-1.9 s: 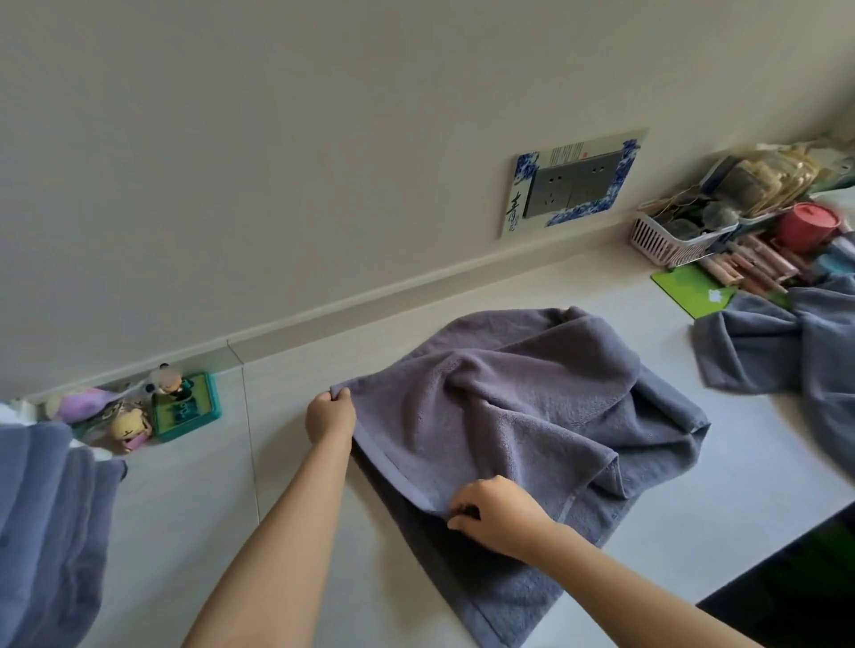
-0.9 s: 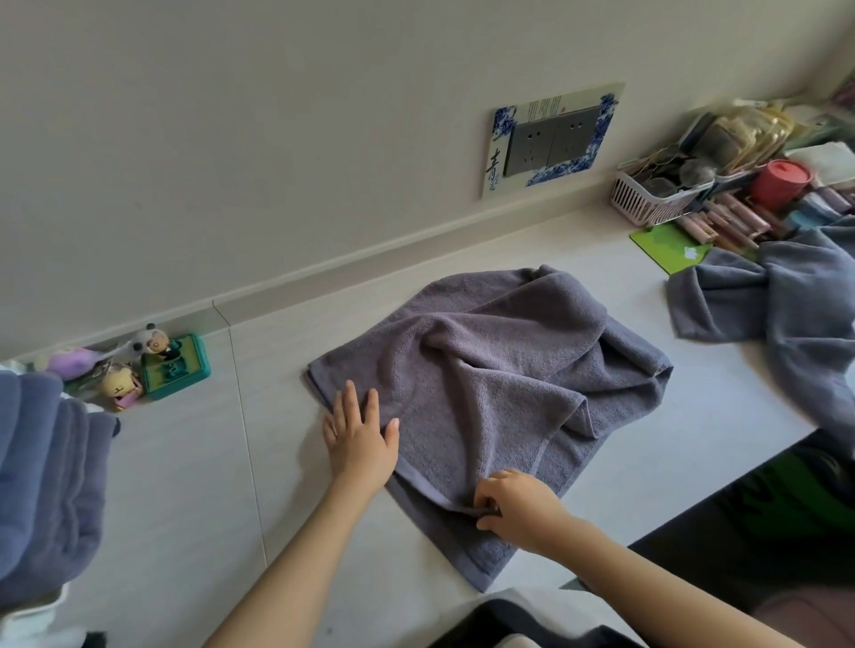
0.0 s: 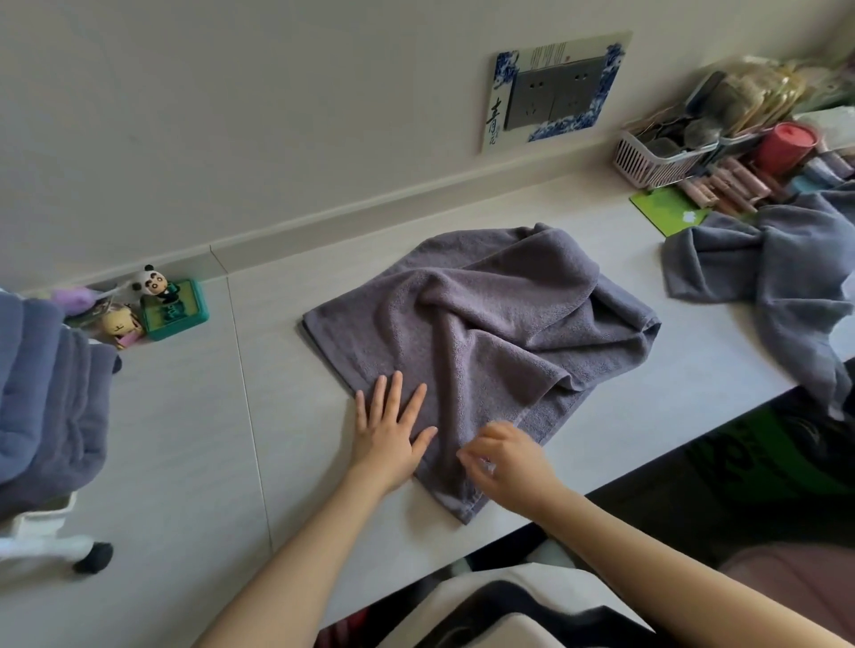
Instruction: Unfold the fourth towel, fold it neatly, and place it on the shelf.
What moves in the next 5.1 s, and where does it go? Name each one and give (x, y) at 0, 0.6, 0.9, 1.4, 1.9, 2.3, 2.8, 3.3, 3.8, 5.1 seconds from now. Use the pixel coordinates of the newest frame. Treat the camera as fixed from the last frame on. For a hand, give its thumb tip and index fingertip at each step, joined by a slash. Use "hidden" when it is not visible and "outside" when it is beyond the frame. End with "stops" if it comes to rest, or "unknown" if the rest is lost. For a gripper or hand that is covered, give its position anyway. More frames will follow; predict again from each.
purple-grey towel: (474, 341) (453, 345) (450, 345) (451, 345) (436, 351) (422, 353) (431, 345) (436, 349) (452, 326) (460, 343)
left hand: (431, 437)/(414, 408) (405, 404)/(377, 378) (402, 402)/(380, 383) (421, 430)/(414, 394) (451, 402)/(431, 391) (466, 373)/(434, 349) (447, 371)/(417, 344) (444, 343)/(407, 334) (428, 324)/(392, 314) (428, 307)/(397, 298)
right hand: (462, 453)/(467, 463) (524, 389)/(529, 382) (556, 351)/(547, 351) (545, 391)/(567, 366) (553, 402)/(567, 373) (634, 355)/(636, 357) (618, 334)/(620, 355) (564, 299)/(566, 281) (563, 204)/(571, 217) (524, 259)/(514, 255)

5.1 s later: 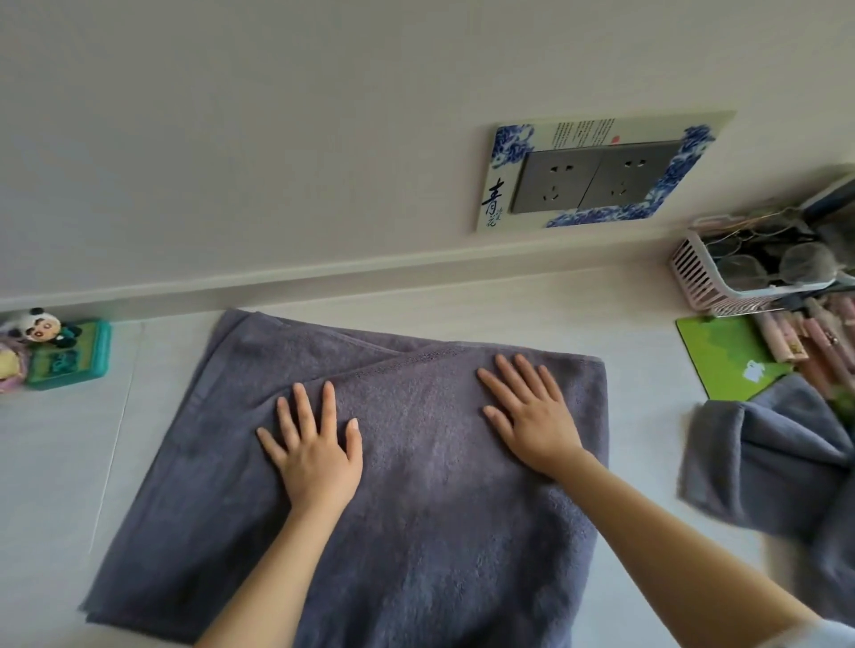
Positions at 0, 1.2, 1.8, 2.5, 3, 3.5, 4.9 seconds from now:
purple-grey towel: (374, 488) (393, 486) (384, 502) (377, 516) (341, 521) (316, 517) (366, 516)
left hand: (352, 425)/(326, 395) (213, 335)/(209, 346) (305, 411)/(286, 375) (388, 479)/(374, 432) (363, 488)/(369, 445) (361, 481)/(372, 448) (422, 539)/(410, 482)
right hand: (490, 394)/(489, 371) (441, 382)/(461, 351) (425, 427)/(440, 394) (532, 508)/(581, 484) (488, 518)/(519, 485) (427, 592)/(458, 561) outside

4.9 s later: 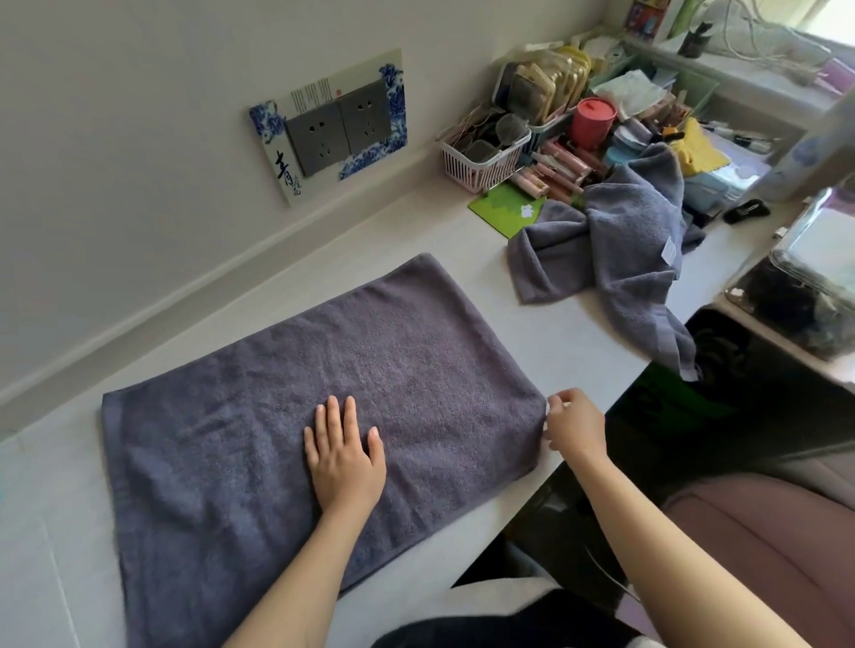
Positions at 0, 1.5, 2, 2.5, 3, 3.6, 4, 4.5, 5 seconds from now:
purple-grey towel: (321, 441) (310, 443) (314, 440) (323, 435) (336, 433) (345, 421) (345, 420) (346, 421) (377, 392)
left hand: (372, 430)/(346, 406) (375, 433)/(348, 405) (374, 434)/(348, 406) (376, 433)/(350, 409) (393, 392)/(368, 368) (383, 375)/(358, 347) (384, 375)/(360, 348) (308, 393)/(283, 365) (311, 455)/(302, 426)
right hand: (555, 393)/(550, 403) (544, 430)/(547, 411) (570, 437)/(567, 414) (507, 401)/(531, 366) (466, 354)/(471, 329) (391, 316)/(384, 296) (414, 275)/(420, 252) (416, 397)/(405, 398) (359, 454)/(362, 434)

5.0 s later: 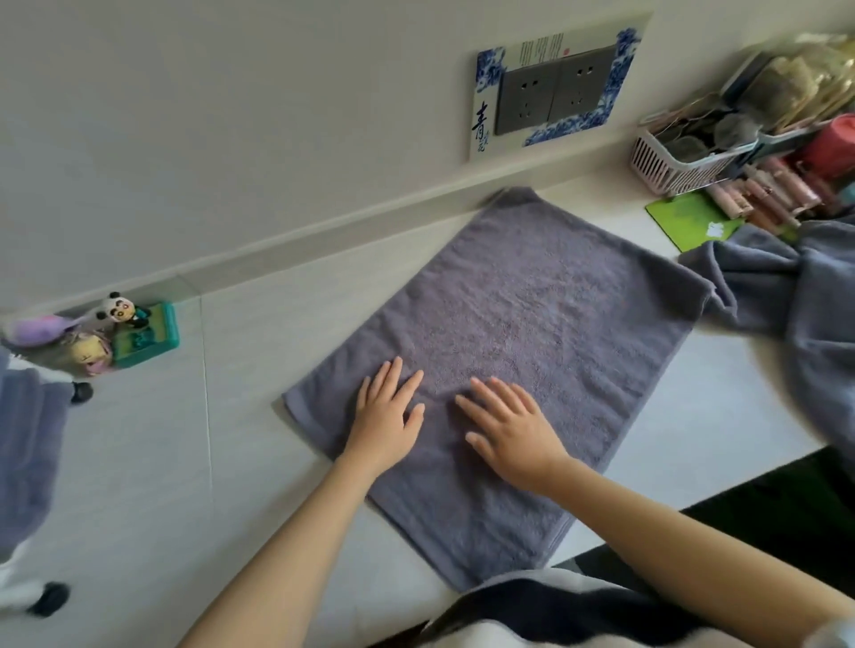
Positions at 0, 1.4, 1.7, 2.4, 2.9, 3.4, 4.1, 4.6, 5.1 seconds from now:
purple-grey towel: (501, 367) (509, 389) (540, 424) (542, 406) (543, 392) (540, 388) (540, 391) (520, 399) (524, 402)
left hand: (424, 403)/(418, 373) (395, 483)/(391, 470) (444, 497)/(410, 486) (498, 385)/(473, 384) (494, 353)/(481, 350) (511, 390)/(506, 358) (524, 428)/(521, 384) (493, 443)/(487, 399) (473, 508)/(479, 472)
right hand: (471, 420)/(471, 401) (457, 498)/(459, 507) (535, 516)/(540, 531) (546, 410)/(570, 404) (562, 377)/(577, 381) (563, 396)/(582, 403) (638, 399)/(657, 419) (537, 461)/(546, 424) (543, 499)/(542, 470)

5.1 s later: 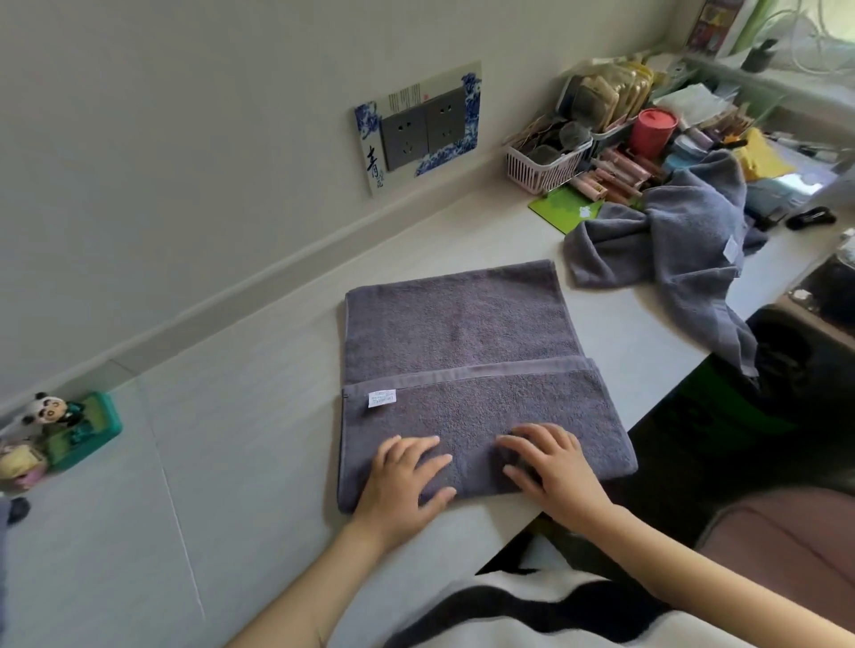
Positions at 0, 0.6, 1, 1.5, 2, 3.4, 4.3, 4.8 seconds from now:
purple-grey towel: (470, 381) (472, 383) (465, 449) (458, 407) (462, 403) (473, 394) (539, 380) (533, 383)
left hand: (452, 488)/(449, 457) (448, 470)/(448, 460) (438, 484)/(429, 496) (422, 347)/(402, 365) (439, 395)/(427, 367) (402, 368)/(378, 369) (600, 358)/(579, 341) (543, 371)/(511, 346)
right hand: (507, 456)/(502, 436) (496, 464)/(508, 460) (495, 466)/(508, 468) (462, 352)/(483, 344) (451, 383)/(445, 359) (449, 387)/(450, 367) (617, 355)/(583, 368) (568, 382)/(580, 340)

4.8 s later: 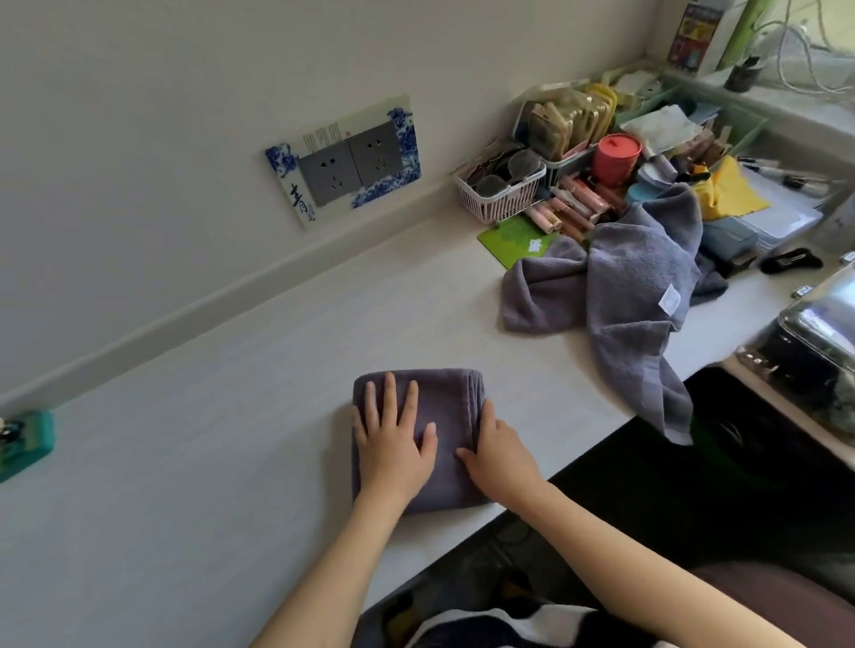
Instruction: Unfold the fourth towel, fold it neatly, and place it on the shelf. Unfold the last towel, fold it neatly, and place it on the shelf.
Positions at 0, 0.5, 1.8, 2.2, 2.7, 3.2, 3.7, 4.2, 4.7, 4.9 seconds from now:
purple-grey towel: (421, 438) (419, 437) outside outside outside outside outside outside hidden hidden
left hand: (429, 428)/(410, 396) (400, 423)/(379, 390) outside outside outside outside outside outside (378, 302)/(390, 306) (452, 308)/(461, 314)
right hand: (457, 441)/(481, 394) (449, 433)/(471, 401) outside outside outside outside outside outside (431, 311)/(423, 299) (515, 322)/(513, 314)

